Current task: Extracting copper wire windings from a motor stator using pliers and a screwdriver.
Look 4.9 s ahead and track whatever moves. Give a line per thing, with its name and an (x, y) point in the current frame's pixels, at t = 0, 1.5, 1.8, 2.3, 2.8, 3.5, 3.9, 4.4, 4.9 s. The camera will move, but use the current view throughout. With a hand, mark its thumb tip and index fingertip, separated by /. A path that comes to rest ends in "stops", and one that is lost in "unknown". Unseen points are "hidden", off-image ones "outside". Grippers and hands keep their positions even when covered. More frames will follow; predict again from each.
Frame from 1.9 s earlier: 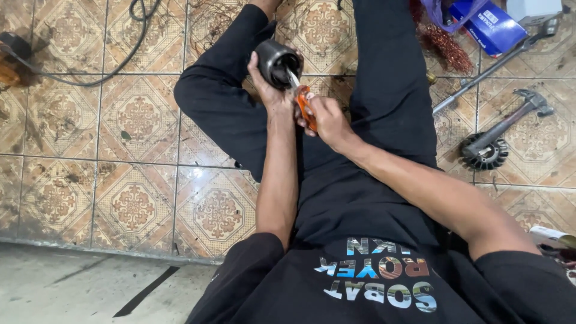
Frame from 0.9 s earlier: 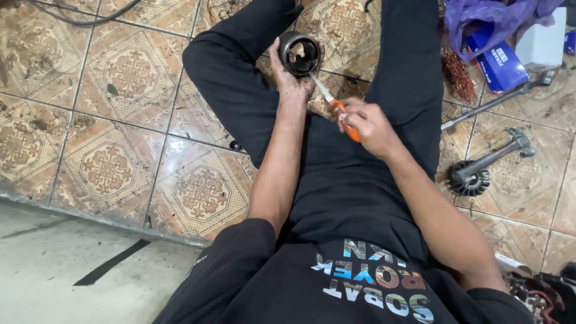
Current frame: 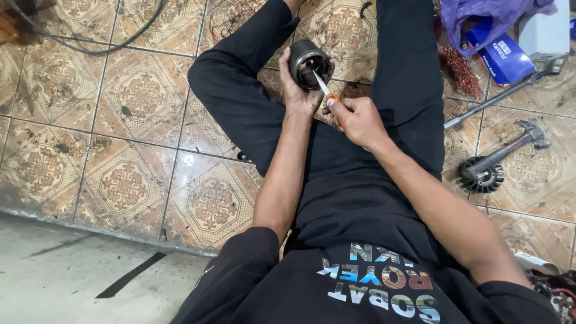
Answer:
dark cylindrical motor stator: (309, 65) (326, 69) (333, 66) (346, 73) (320, 67) (317, 68) (317, 67) (329, 70) (311, 65)
orange-handled long-nose pliers: (330, 96) (360, 72) (369, 52) outside (416, 47) (395, 71) (345, 90) (367, 79) (361, 87)
left hand: (287, 51)/(310, 46) (352, 79)/(322, 55) (354, 78)/(318, 44) (363, 90)/(331, 51) (342, 76)/(301, 51) (341, 71)/(297, 54) (347, 76)/(302, 57) (357, 75)/(318, 59) (337, 66)/(291, 63)
right hand: (333, 103)/(333, 122) (362, 87)/(372, 89) (376, 68)/(387, 99) outside (429, 49)/(425, 79) (423, 68)/(410, 69) (346, 107)/(359, 114) (376, 79)/(379, 102) (368, 100)/(375, 126)

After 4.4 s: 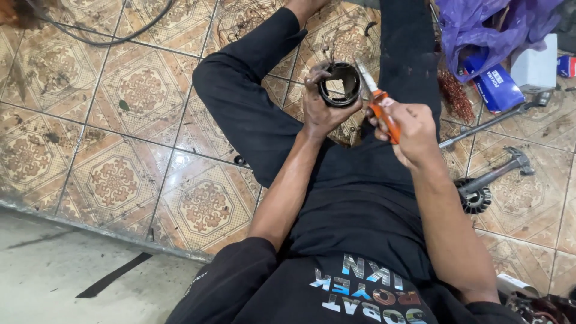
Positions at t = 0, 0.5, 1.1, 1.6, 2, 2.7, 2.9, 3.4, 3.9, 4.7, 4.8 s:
dark cylindrical motor stator: (339, 85) (322, 78) (330, 80) (334, 79) (329, 81) (337, 84) (338, 84) (314, 77) (310, 84) (318, 83) (320, 83)
orange-handled long-nose pliers: (378, 99) (372, 106) (351, 102) (371, 92) (354, 108) (360, 98) (375, 96) (385, 109) (351, 131) (338, 110) (338, 109)
left hand: (366, 93)/(330, 73) (348, 82)/(303, 73) (358, 96)/(311, 70) (362, 93)/(325, 71) (354, 85)/(318, 73) (365, 100)/(322, 76) (361, 101)/(330, 77) (331, 77)/(309, 71) (290, 70)/(314, 62) (300, 63)/(320, 62) (304, 64)/(326, 63)
right hand: (387, 100)/(388, 123) (377, 120)/(381, 146) (352, 117)/(359, 127) (371, 105)/(375, 118) (361, 122)/(366, 147) (367, 110)/(366, 110) (378, 112)/(385, 106) (397, 126)/(397, 122) (372, 127)/(349, 125) (355, 101)/(354, 117) (352, 101)/(350, 115)

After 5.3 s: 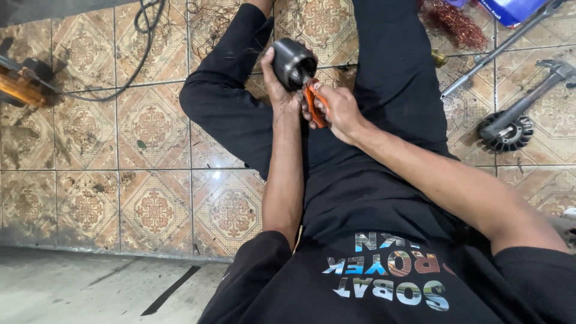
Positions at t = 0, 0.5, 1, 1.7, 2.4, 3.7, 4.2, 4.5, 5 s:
dark cylindrical motor stator: (293, 63) (279, 63) (282, 65) (283, 66) (285, 69) (299, 66) (314, 72) (330, 82) (328, 76)
orange-handled long-nose pliers: (311, 95) (315, 108) (328, 93) (317, 94) (328, 97) (321, 87) (389, 57) (357, 49) (353, 53)
left hand: (270, 52)/(286, 40) (254, 54)/(271, 45) (256, 57)/(277, 44) (258, 54)/(277, 45) (261, 59)/(284, 51) (278, 53)/(295, 48) (322, 64)/(300, 49) (347, 77)/(311, 48) (350, 79)/(311, 48)
right hand: (318, 85)/(304, 98) (323, 109)/(313, 117) (332, 111)/(343, 110) (324, 107)/(330, 110) (330, 116)/(335, 108) (323, 72)/(316, 82) (397, 68)/(414, 81) (371, 54)/(387, 47) (364, 61)/(388, 61)

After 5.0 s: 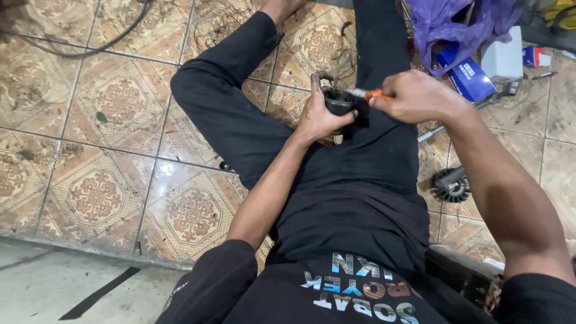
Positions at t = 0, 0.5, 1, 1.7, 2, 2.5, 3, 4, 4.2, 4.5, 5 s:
dark cylindrical motor stator: (339, 106) (342, 98) (315, 89) (300, 85) (303, 86) (303, 85) (300, 79) (300, 81) (291, 80) stops
orange-handled long-nose pliers: (371, 95) (409, 53) (387, 73) (324, 123) (315, 110) (313, 109) (313, 112) (312, 109) (309, 110) (314, 118) (320, 123)
left hand: (358, 115)/(331, 77) (357, 115)/(333, 76) (340, 100)/(312, 83) (280, 66)/(296, 70) (293, 62)/(305, 69) (285, 60)/(306, 71) (281, 57)/(296, 62) (280, 61)/(305, 63) (271, 62)/(293, 62) (269, 60)/(294, 60) (268, 60)/(295, 56)
right hand: (380, 104)/(397, 111) (426, 53)/(409, 59) (403, 70)/(395, 85) (340, 107)/(347, 131) (331, 93)/(332, 110) (325, 99)/(324, 114) (311, 120)/(314, 143) (321, 106)/(320, 126) (313, 118)/(316, 132) (321, 118)/(310, 124) (337, 118)/(341, 134)

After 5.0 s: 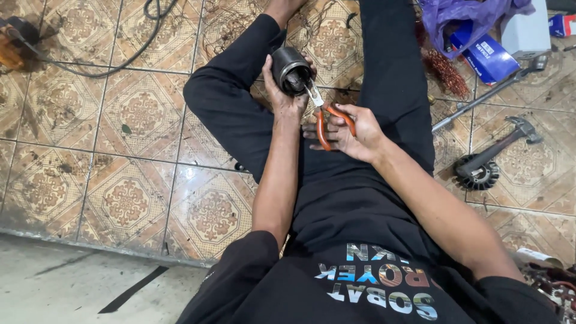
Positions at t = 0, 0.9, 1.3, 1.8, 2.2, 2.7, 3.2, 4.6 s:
dark cylindrical motor stator: (292, 70) (293, 72) (298, 70) (305, 72) (302, 77) (315, 88) (332, 94) (307, 81)
orange-handled long-nose pliers: (324, 112) (321, 113) (320, 109) (329, 94) (326, 101) (369, 75) (357, 79) (371, 71)
left hand: (267, 57)/(293, 50) (270, 58)/(300, 51) (275, 57)/(296, 49) (282, 58)/(304, 56) (279, 64)/(298, 63) (329, 86)/(297, 59) (344, 98)/(320, 57) (288, 64)/(300, 68)
right hand: (341, 104)/(346, 119) (338, 108)/(321, 115) (327, 114)/(320, 130) (342, 92)/(338, 105) (340, 94)/(329, 101) (381, 79)/(385, 86) (365, 78)/(376, 89) (391, 54)/(380, 75)

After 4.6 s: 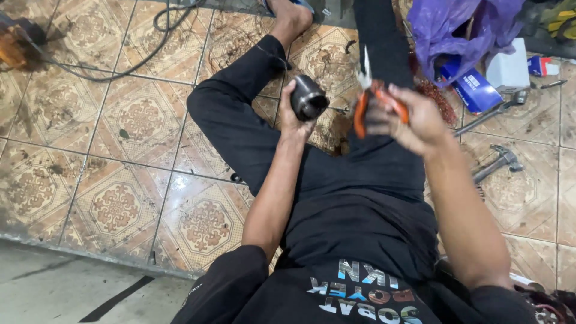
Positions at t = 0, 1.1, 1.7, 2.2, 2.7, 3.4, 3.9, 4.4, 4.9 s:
dark cylindrical motor stator: (308, 97) (306, 92) (297, 91) (305, 92) (313, 99) (336, 111) stops
orange-handled long-nose pliers: (371, 92) (323, 120) (330, 131) (325, 126) (359, 137) (369, 100) (360, 95) stops
left hand: (291, 80)/(302, 85) (289, 74)/(299, 81) (277, 75)/(291, 78) (288, 76)/(301, 81) (305, 82)/(308, 88) (350, 115)/(327, 82) (352, 117)/(328, 81) (349, 113)/(322, 82) (352, 115)/(323, 81)
right hand: (390, 78)/(379, 96) (326, 112)/(326, 129) (336, 143)/(340, 155) (333, 132)/(336, 147) (364, 130)/(366, 134) (381, 110)/(377, 106) (367, 109)/(376, 95) (370, 112)/(382, 100) (367, 110)/(378, 97)

